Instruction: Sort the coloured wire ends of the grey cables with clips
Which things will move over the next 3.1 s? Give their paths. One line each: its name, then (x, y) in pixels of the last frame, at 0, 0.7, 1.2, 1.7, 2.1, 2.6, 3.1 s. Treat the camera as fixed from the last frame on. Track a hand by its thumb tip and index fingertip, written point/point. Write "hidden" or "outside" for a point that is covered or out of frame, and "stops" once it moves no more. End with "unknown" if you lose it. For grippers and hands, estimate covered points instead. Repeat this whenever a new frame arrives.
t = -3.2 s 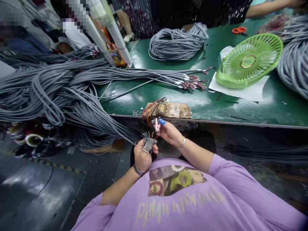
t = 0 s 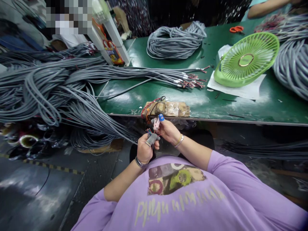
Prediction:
bundle of grey cables with coloured wire ends: (105, 123) (103, 122) (103, 122) (104, 122) (98, 122) (95, 128) (94, 130)
left hand: (156, 135)/(158, 138) (149, 137)/(151, 137) (151, 134)/(151, 133) (153, 137)/(153, 137) (144, 136)/(147, 138) (150, 138)/(151, 137) (149, 134)/(150, 130)
right hand: (160, 113)/(154, 122) (163, 114)/(155, 124) (161, 115)/(157, 125) (161, 113)/(153, 121) (167, 117)/(165, 126) (171, 125)/(170, 130) (188, 111)/(186, 111)

